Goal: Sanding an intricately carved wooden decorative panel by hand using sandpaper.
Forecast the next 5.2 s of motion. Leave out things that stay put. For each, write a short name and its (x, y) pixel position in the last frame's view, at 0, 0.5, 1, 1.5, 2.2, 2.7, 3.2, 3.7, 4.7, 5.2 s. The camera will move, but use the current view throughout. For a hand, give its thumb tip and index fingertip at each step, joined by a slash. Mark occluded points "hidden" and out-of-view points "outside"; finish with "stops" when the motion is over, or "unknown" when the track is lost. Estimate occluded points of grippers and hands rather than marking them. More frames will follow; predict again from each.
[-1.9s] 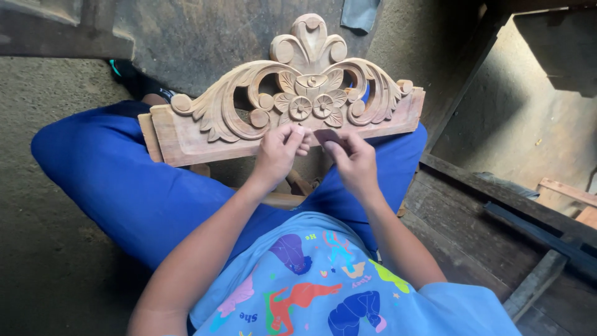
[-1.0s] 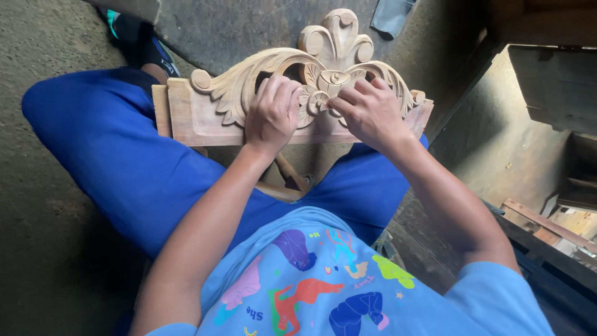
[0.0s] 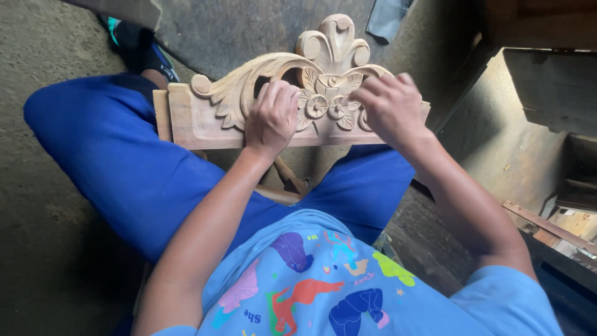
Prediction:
carved wooden panel: (317, 97) (320, 95) (321, 96) (327, 96) (353, 99) (355, 98) (349, 98) (345, 96) (325, 85) (323, 87)
reddish sandpaper: hidden hidden hidden (326, 149) (323, 107) (319, 108) (334, 128) (348, 147) (348, 114) (346, 114)
left hand: (298, 91)/(296, 90) (300, 92)/(299, 90) (300, 92)/(299, 91) (343, 152)/(326, 134) (320, 106)/(323, 106) (314, 111)/(315, 106) (300, 106)/(301, 102) (350, 151)/(344, 151) (323, 61)/(320, 57) (324, 58)/(319, 58)
right hand: (355, 96)/(358, 103) (367, 100)/(366, 106) (364, 105)/(365, 110) (334, 152)/(336, 141) (380, 119)/(383, 115) (380, 119)/(384, 114) (378, 119)/(381, 115) (351, 159)/(354, 145) (343, 111)/(351, 120) (343, 112)/(350, 121)

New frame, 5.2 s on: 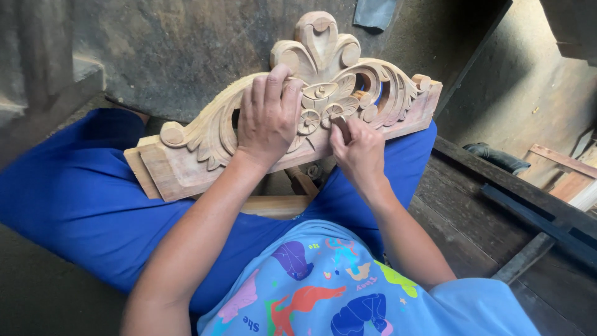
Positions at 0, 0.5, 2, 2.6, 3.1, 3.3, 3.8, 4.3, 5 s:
reddish sandpaper: (340, 128) (349, 129) (310, 120) (323, 121) (325, 117) (329, 122) (347, 18) (327, 19) (327, 19)
gray sandpaper: (374, 12) (374, 12) (374, 12) (374, 12) (374, 12) (374, 12) (374, 12) (352, 65) (329, 120)
left hand: (300, 88)/(296, 84) (304, 89)/(298, 86) (310, 144)/(296, 140) (311, 146)/(297, 132) (313, 147)/(296, 134) (312, 146)/(296, 133) (310, 146)/(310, 128) (297, 124)/(301, 111) (299, 65)/(286, 35)
right hand: (336, 126)/(346, 134) (340, 132)/(355, 144) (313, 120)/(325, 121) (325, 126)/(331, 124) (323, 122)/(329, 123) (321, 123)/(328, 122) (349, 9)/(352, 6) unknown

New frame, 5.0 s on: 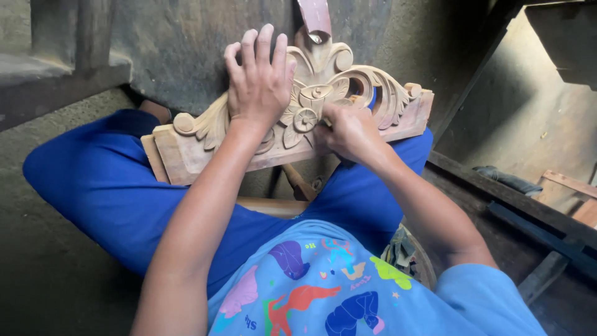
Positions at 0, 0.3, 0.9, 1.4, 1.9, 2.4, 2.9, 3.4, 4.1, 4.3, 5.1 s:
carved wooden panel: (305, 110) (304, 109) (302, 112) (303, 109) (310, 108) (323, 109) (329, 109) (326, 111) (322, 110) (318, 108) (313, 113)
reddish sandpaper: (315, 18) (315, 18) (315, 18) (308, 14) (286, 97) (316, 110) (315, 101) (325, 106) (277, 40) (257, 2) (226, 1)
gray sandpaper: (326, 121) (325, 124) (330, 113) (348, 138) (359, 125) (374, 128) (382, 127) (376, 127) (373, 127) (369, 129) (338, 152)
left hand: (292, 60)/(281, 34) (291, 61)/(279, 35) (292, 61)/(279, 36) (313, 21)/(279, 7) (284, 119)/(272, 105) (309, 106)/(300, 109) (308, 102)/(309, 102) (317, 112)/(325, 107) (294, 47)/(296, 46) (267, 18)/(265, 5) (295, 165)/(287, 120)
right hand: (318, 123)/(326, 121) (314, 123)/(325, 119) (324, 111)/(332, 109) (341, 115)/(346, 108) (338, 107)/(344, 105) (342, 107)/(348, 107) (346, 103)/(350, 104) (343, 104)/(349, 104) (346, 104)/(348, 105) (342, 107)/(346, 105) (302, 167)/(299, 149)

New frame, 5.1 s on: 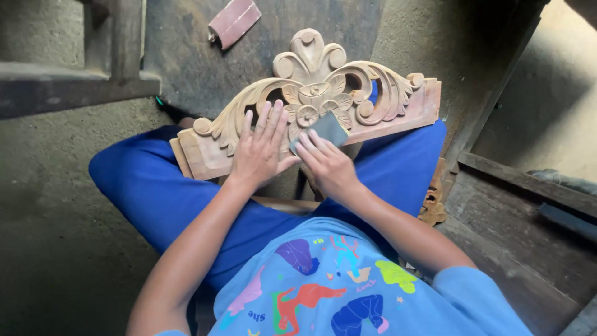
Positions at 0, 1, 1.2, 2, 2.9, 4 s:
carved wooden panel: (310, 107) (299, 78) (301, 75) (290, 90) (285, 111) (290, 114)
gray sandpaper: (324, 133) (323, 164) (326, 149) (312, 90) hidden (308, 131)
left hand: (299, 158)/(286, 114) (293, 103)/(290, 96) (295, 103)/(294, 93) (290, 145)/(271, 82) (289, 157)/(263, 85) (291, 160)/(263, 89)
right hand: (304, 158)/(299, 141) (320, 164)/(323, 161) (323, 148)/(323, 148) (319, 87)/(304, 83) (298, 90)/(292, 95) (300, 134)/(307, 133)

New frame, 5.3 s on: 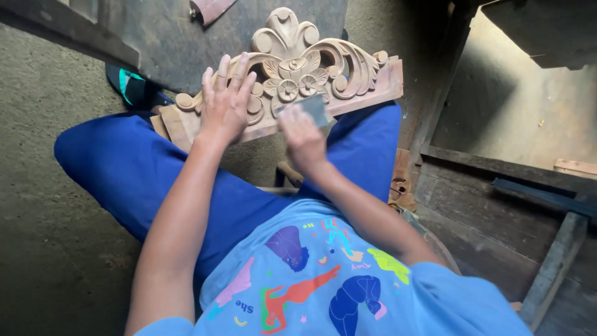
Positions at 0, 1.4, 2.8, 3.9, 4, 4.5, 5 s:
gray sandpaper: (310, 111) (293, 147) (254, 118) (297, 139) (338, 98) (398, 85) (316, 122)
left hand: (241, 97)/(255, 76) (294, 156)/(279, 131) (225, 88)/(231, 70) (227, 92)/(231, 75) (227, 95)/(230, 75) (230, 94)/(234, 71) (251, 92)/(231, 65)
right hand: (299, 123)/(293, 110) (297, 133)/(296, 128) (274, 134)/(268, 102) (298, 148)/(295, 116) (333, 118)/(325, 91) (387, 105)/(385, 89) (344, 121)/(338, 102)

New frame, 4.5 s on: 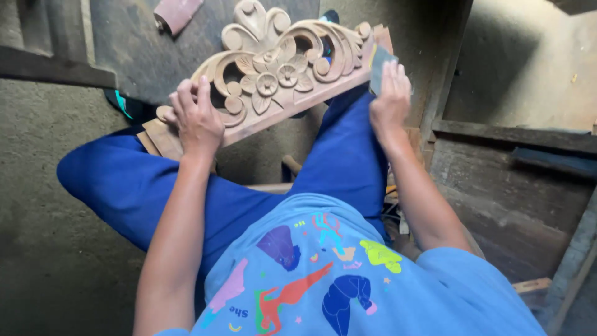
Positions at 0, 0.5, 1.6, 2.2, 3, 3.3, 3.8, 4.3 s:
carved wooden panel: (271, 75) (277, 82) (277, 64) (275, 65) (269, 73) (266, 81) (270, 71) (268, 67)
gray sandpaper: (381, 70) (301, 119) (357, 20) (326, 23) (260, 35) (254, 44) (283, 132) (379, 66)
left hand: (206, 105)/(205, 83) (226, 101)/(201, 78) (269, 71)/(238, 38) (269, 68)/(235, 33) (261, 67)/(233, 37) (243, 64)/(226, 38) (284, 126)/(284, 120) (237, 119)/(231, 126)
right hand: (372, 93)/(368, 76) (330, 115)/(320, 96) (352, 44)/(353, 17) (330, 40)/(319, 19) (286, 50)/(274, 21) (280, 62)/(264, 34) (284, 144)/(281, 113) (369, 57)/(378, 55)

